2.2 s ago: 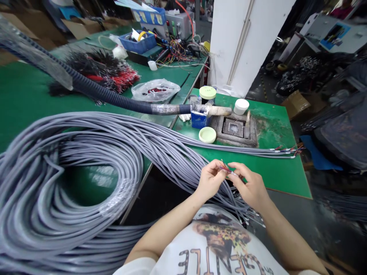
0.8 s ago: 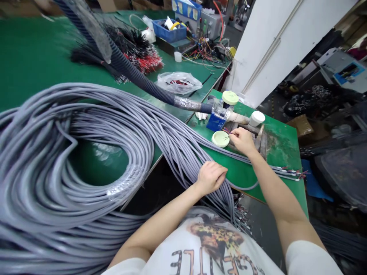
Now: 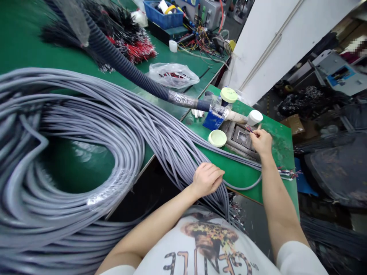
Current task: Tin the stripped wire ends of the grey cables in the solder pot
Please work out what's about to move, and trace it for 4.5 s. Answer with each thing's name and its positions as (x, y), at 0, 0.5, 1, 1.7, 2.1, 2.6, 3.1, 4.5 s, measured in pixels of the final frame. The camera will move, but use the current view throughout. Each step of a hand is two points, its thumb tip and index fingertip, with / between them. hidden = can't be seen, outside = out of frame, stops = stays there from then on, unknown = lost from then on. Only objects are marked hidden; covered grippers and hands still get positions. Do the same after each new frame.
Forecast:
grey cable with stripped ends: (248, 188) (248, 188) (248, 189) (241, 187) (248, 187) (247, 188) (258, 198) (243, 182)
left hand: (221, 176)/(225, 174) (221, 176)/(226, 175) (221, 176)/(226, 175) (221, 177)/(225, 174) (221, 176)/(224, 174) (221, 176)/(225, 174) (226, 172)/(228, 170) (242, 182)/(244, 186)
right hand: (252, 134)/(250, 135) (252, 138)/(251, 138) (252, 136)/(250, 137) (226, 134)/(223, 136) (254, 135)/(253, 136) (252, 139)/(251, 139) (253, 151)/(252, 153) (252, 182)/(251, 179)

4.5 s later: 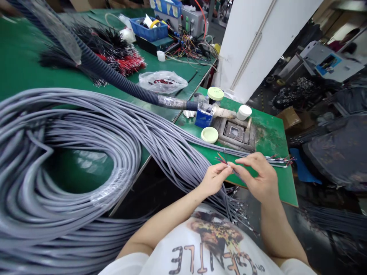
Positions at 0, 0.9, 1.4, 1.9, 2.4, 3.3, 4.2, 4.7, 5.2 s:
grey cable with stripped ends: (232, 168) (230, 179) (254, 197) (258, 152) (249, 147) (259, 146) (262, 186) (233, 191) (232, 188)
left hand: (231, 169)/(235, 173) (223, 168)/(230, 168) (215, 158)/(223, 157) (210, 163)/(212, 159) (210, 163)/(212, 160) (210, 164)/(212, 160) (213, 161)/(217, 160) (228, 176)/(227, 184) (232, 176)/(228, 186)
right hand: (238, 166)/(236, 163) (240, 170)/(233, 164) (230, 164)/(224, 156) (224, 121)/(220, 121) (213, 121)/(211, 122) (248, 118)/(245, 119) (244, 160)/(239, 151) (240, 196)/(230, 191) (232, 187)/(231, 196)

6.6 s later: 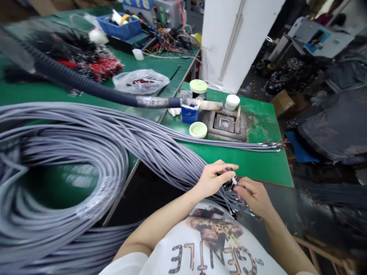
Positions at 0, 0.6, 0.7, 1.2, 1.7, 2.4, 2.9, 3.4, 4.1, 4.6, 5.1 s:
grey cable with stripped ends: hidden (242, 147) (244, 146) (232, 168) (217, 175) (216, 178) (219, 175) (229, 164) (221, 163) (221, 160) (228, 155)
left hand: (235, 173)/(237, 171) (237, 144)/(235, 143) (239, 143)/(237, 142) (220, 185)/(220, 186) (207, 157)/(209, 158) (209, 165)/(208, 168) (209, 161)/(207, 161) (217, 161)/(216, 160) (203, 155)/(204, 155) (204, 160)/(208, 158) (203, 160)/(206, 157)
right hand: (238, 188)/(239, 197) (248, 185)/(244, 191) (247, 173)/(239, 174) (228, 170)/(221, 166) (215, 179)/(209, 178) (214, 180)/(209, 184) (217, 177)/(211, 171) (220, 162)/(218, 158) (206, 127)/(207, 130) (201, 125)/(202, 128) (226, 115)/(227, 116)

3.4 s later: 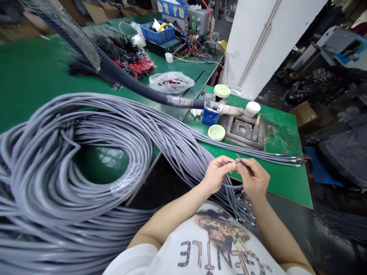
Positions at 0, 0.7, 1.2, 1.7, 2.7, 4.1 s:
grey cable with stripped ends: (248, 171) (237, 169) (235, 165) (242, 161) (244, 161) (247, 167)
left hand: (236, 166)/(234, 165) (220, 158)/(221, 158) (219, 163)/(223, 161) (218, 163)/(222, 160) unknown
right hand: (238, 167)/(237, 163) (226, 131)/(227, 134) (219, 128)/(220, 131) (245, 122)/(246, 123) (248, 128)/(248, 130) (253, 133)/(253, 136)

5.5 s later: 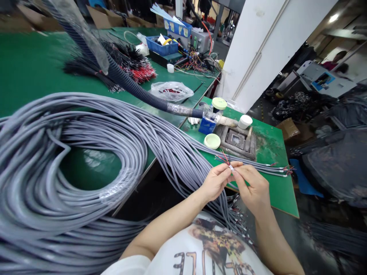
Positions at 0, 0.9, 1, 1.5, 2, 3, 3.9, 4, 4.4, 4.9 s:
grey cable with stripped ends: (235, 174) (240, 189) (239, 190) (234, 186) (225, 173) (233, 180) (249, 182) (249, 182) (247, 175) (238, 160)
left hand: (232, 170)/(239, 167) (239, 179)/(242, 181) (238, 179)/(241, 182) (232, 173)/(235, 174) (221, 160)/(225, 160) (230, 164)/(232, 165) (228, 164)/(231, 163) (228, 165)/(231, 165) (219, 165)/(222, 163) (212, 163)/(214, 159)
right hand: (236, 174)/(229, 172) (257, 160)/(255, 164) (238, 167)/(240, 166) (234, 166)/(234, 169) (230, 173)/(219, 169) (237, 159)/(235, 157) (241, 160)/(238, 153) (240, 160)/(237, 153) (238, 153)/(234, 147) (226, 135)/(223, 132)

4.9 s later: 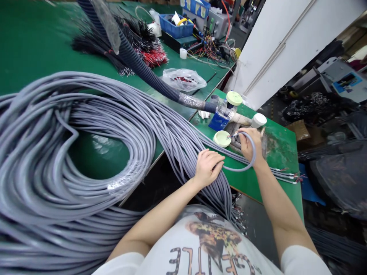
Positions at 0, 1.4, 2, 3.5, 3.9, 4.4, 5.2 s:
grey cable with stripped ends: (251, 163) (256, 156) (257, 152) (246, 203) (250, 209) (251, 200) (255, 206)
left hand: (222, 163)/(225, 159) (222, 164)/(225, 160) (222, 164)/(226, 158) (245, 186)/(243, 195) (252, 192)/(249, 201) (251, 189)/(247, 182) (248, 181)/(242, 181)
right hand: (240, 135)/(238, 132) (250, 130)/(248, 129) (258, 133)/(256, 132) (250, 207)/(243, 202) (251, 206)/(250, 201) (247, 201)/(245, 204) (248, 181)/(248, 182)

